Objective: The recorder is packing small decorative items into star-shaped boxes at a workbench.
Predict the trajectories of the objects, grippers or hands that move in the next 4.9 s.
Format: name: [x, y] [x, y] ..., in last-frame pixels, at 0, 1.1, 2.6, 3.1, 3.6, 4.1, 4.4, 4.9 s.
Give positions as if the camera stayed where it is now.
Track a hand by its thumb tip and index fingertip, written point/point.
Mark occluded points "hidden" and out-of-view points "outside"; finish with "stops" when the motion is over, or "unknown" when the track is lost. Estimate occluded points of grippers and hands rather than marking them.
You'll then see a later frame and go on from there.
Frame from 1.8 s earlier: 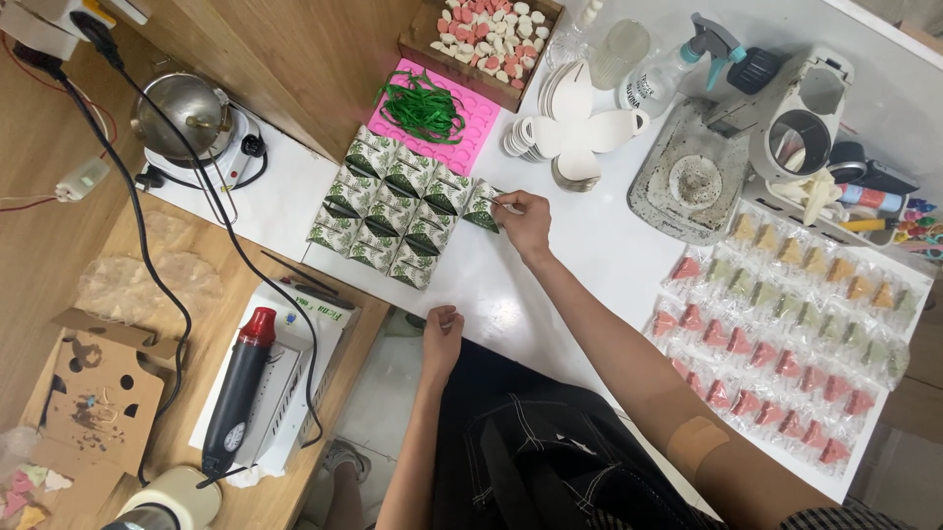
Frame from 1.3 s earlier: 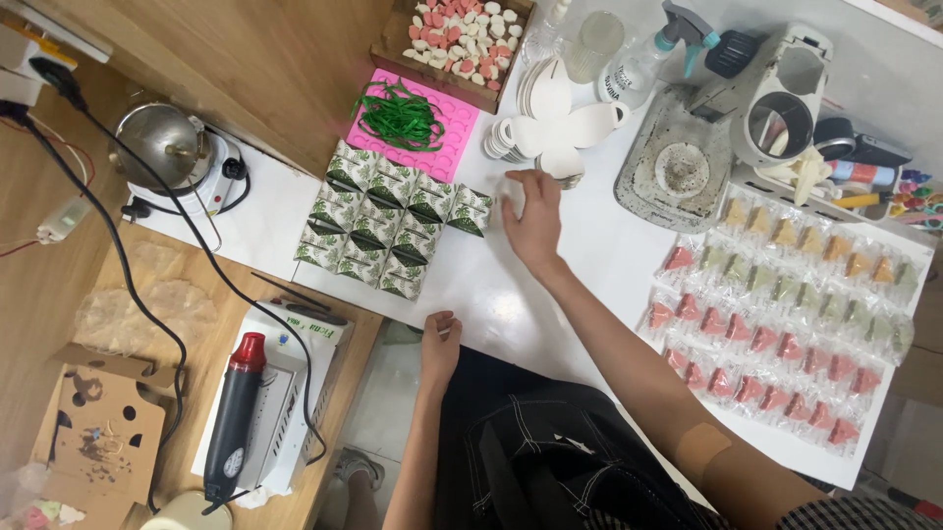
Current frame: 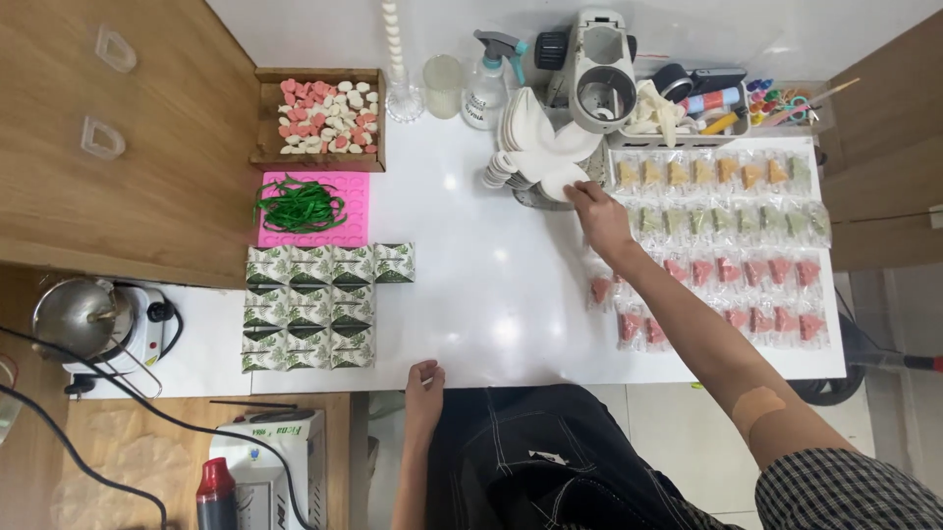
petal-fold gift box, white inside with leaf print: hidden [576, 154] [476, 273] [481, 290] [482, 288] [481, 288] [482, 289] [478, 295]
pink ornament in clear wrapper: [601, 289] [601, 289] [601, 289] [596, 287] [592, 286] [585, 285] [572, 289] [484, 283]
left hand: [439, 369]/[434, 362] [456, 348]/[450, 340] [419, 311]/[429, 309] [446, 319]/[427, 308] [445, 318]/[429, 309] [447, 318]/[430, 308] [448, 318]/[431, 308] [455, 322]/[435, 305]
right hand: [578, 203]/[568, 188] [598, 194]/[597, 192] [520, 320]/[521, 318] [593, 277]/[591, 248] [597, 291]/[587, 263] [587, 292]/[579, 270] [575, 297]/[565, 265] [488, 290]/[487, 262]

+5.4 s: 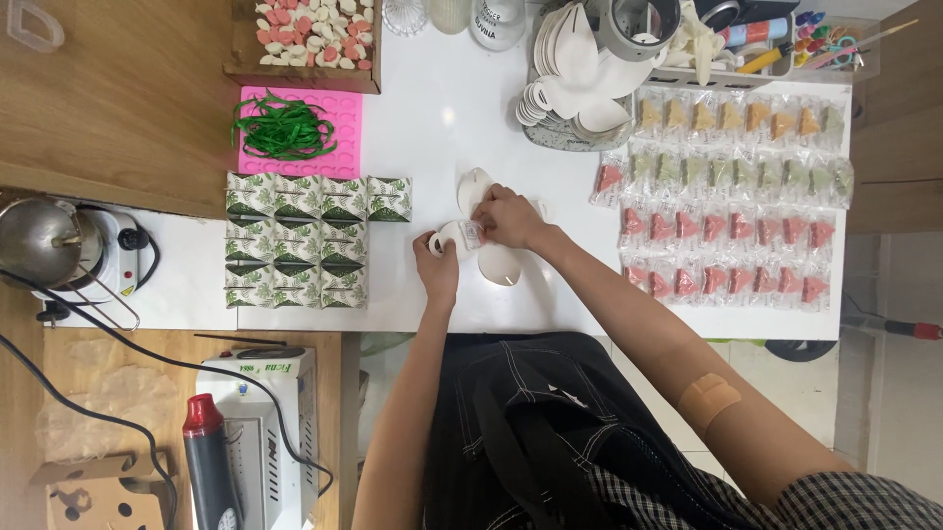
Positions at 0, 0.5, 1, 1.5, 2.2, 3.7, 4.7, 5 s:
petal-fold gift box, white inside with leaf print: [480, 240] [495, 235] [492, 230] [491, 229] [489, 225] [502, 237] [505, 238] [511, 238]
pink ornament in clear wrapper: [474, 233] [493, 235] [494, 231] hidden hidden hidden hidden hidden
left hand: [450, 240]/[431, 232] [483, 233]/[425, 247] [482, 240]/[436, 222] [494, 242]/[483, 204] [498, 237]/[489, 196] [497, 257]/[490, 230] [502, 247]/[500, 237] [504, 246]/[503, 236]
right hand: [484, 240]/[478, 223] [522, 241]/[564, 230] [507, 238]/[530, 221] [507, 231]/[517, 205] [501, 235]/[497, 211] [516, 240]/[519, 236] [521, 246]/[515, 238] [526, 238]/[528, 217]

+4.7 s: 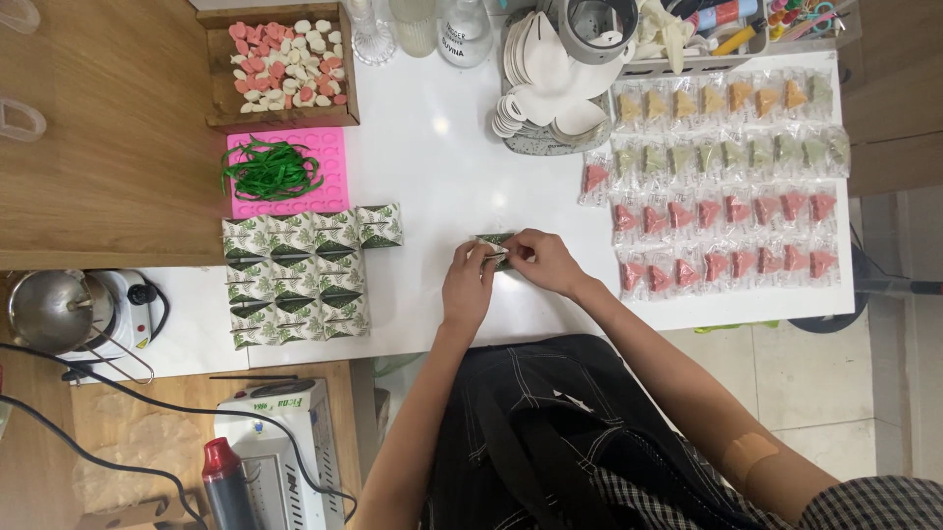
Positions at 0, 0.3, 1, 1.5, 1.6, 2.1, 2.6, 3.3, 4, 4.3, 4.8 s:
petal-fold gift box, white inside with leaf print: [495, 252] [502, 251] [479, 260] [481, 253] [480, 253] [489, 248] [495, 248] [432, 174] [387, 98] [379, 96] [371, 80]
left hand: [492, 262]/[489, 252] [496, 260]/[493, 250] [453, 287]/[431, 271] [467, 264]/[460, 241] [473, 259]/[468, 239] [487, 261]/[485, 242] [489, 262]/[485, 246] [461, 288]/[436, 277] [455, 318]/[439, 311] [457, 306]/[441, 301] [455, 308]/[441, 303]
right hand: [511, 259]/[505, 251] [515, 250]/[516, 229] [500, 262]/[488, 255] [492, 257]/[486, 248] [492, 255]/[490, 244] [505, 247]/[499, 236] [508, 250]/[512, 239] [451, 166]/[445, 156] [402, 88]/[398, 83] [394, 87]/[390, 80] [390, 191]/[386, 161]

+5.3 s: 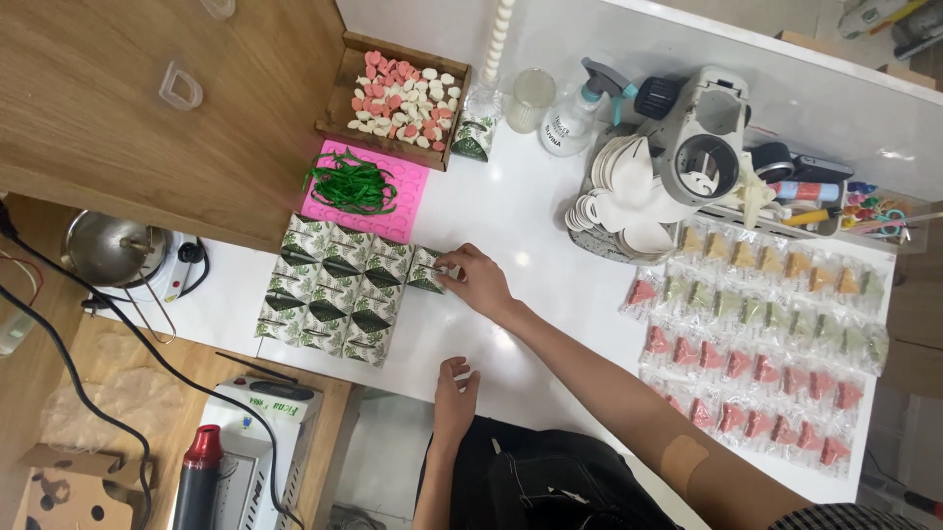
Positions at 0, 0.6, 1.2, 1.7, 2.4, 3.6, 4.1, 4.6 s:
green leaf-patterned gift box: [429, 269] [437, 265] [437, 265] [437, 265] [475, 267] [516, 167] stops
petal-fold gift box, white inside with leaf print: [473, 137] [473, 137] [477, 137] [476, 155] stops
left hand: [476, 373]/[463, 360] [468, 378]/[456, 365] [477, 377]/[465, 365] [478, 375]/[465, 362] [476, 368]/[466, 356] [473, 367]/[464, 354] [488, 366]/[478, 348] [488, 365]/[479, 346]
right hand: [440, 276]/[438, 262] [573, 141]/[569, 140] [482, 171]/[494, 110] [483, 184]/[491, 129] [486, 263]/[483, 253] [557, 205]/[561, 184] [660, 268]/[662, 256] [661, 270]/[659, 266]

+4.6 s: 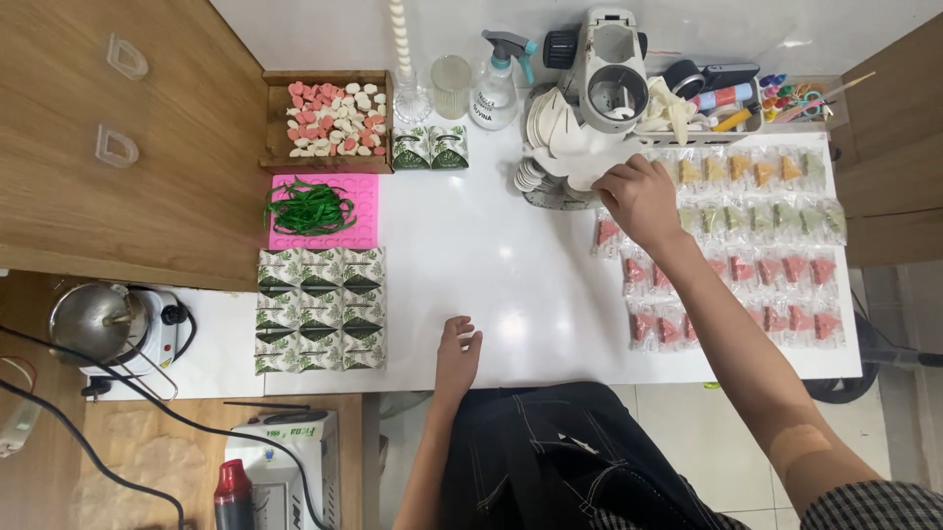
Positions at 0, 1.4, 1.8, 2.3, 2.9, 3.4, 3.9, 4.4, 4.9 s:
petal-fold gift box, white inside with leaf print: [588, 153] [491, 283] [491, 283] [491, 283] [496, 281] stops
pink ornament in clear wrapper: [607, 231] [600, 229] [591, 236] [490, 282] [497, 282] [494, 285] hidden hidden hidden
left hand: [479, 333]/[466, 319] [470, 332]/[460, 324] [474, 330]/[464, 322] [471, 326]/[452, 318] [493, 282]/[437, 305] [488, 290]/[445, 284] [506, 293]/[490, 256] [517, 308]/[494, 262] [498, 305]/[447, 282]
right hand: [604, 193]/[601, 190] [602, 238]/[614, 213] [589, 240]/[605, 219] [495, 285]/[486, 266] [528, 268]/[553, 240] [508, 292]/[520, 273] [514, 288]/[503, 269] [514, 287]/[512, 278] [518, 284]/[510, 279]

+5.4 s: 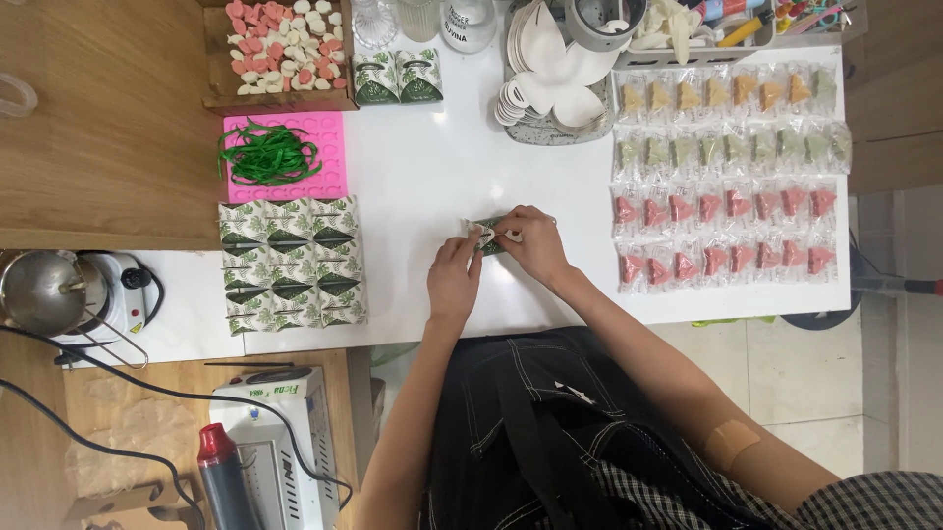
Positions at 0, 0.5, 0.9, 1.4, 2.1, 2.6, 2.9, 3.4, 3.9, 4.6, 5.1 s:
petal-fold gift box, white inside with leaf print: [486, 236] [489, 234] [498, 227] [506, 224] [493, 239] [485, 243] [489, 240] [495, 240] [498, 241] [494, 233] [470, 65]
left hand: [479, 254]/[478, 229] [481, 252]/[484, 234] [493, 239]/[487, 230] [493, 233]/[489, 227] [463, 256]/[441, 233] [474, 262]/[452, 241] [484, 254]/[476, 227] [490, 250]/[489, 240] [499, 254]/[494, 240] [491, 269]/[457, 237] [469, 287]/[442, 264]
right hand: [501, 238]/[497, 231] [500, 237]/[497, 229] [509, 229]/[502, 214] [507, 223]/[511, 211] [493, 228]/[484, 211] [503, 244]/[497, 237] [504, 242]/[499, 234] [513, 241]/[507, 233] [514, 244]/[520, 236] [505, 221]/[498, 215] [484, 62]/[482, 52]

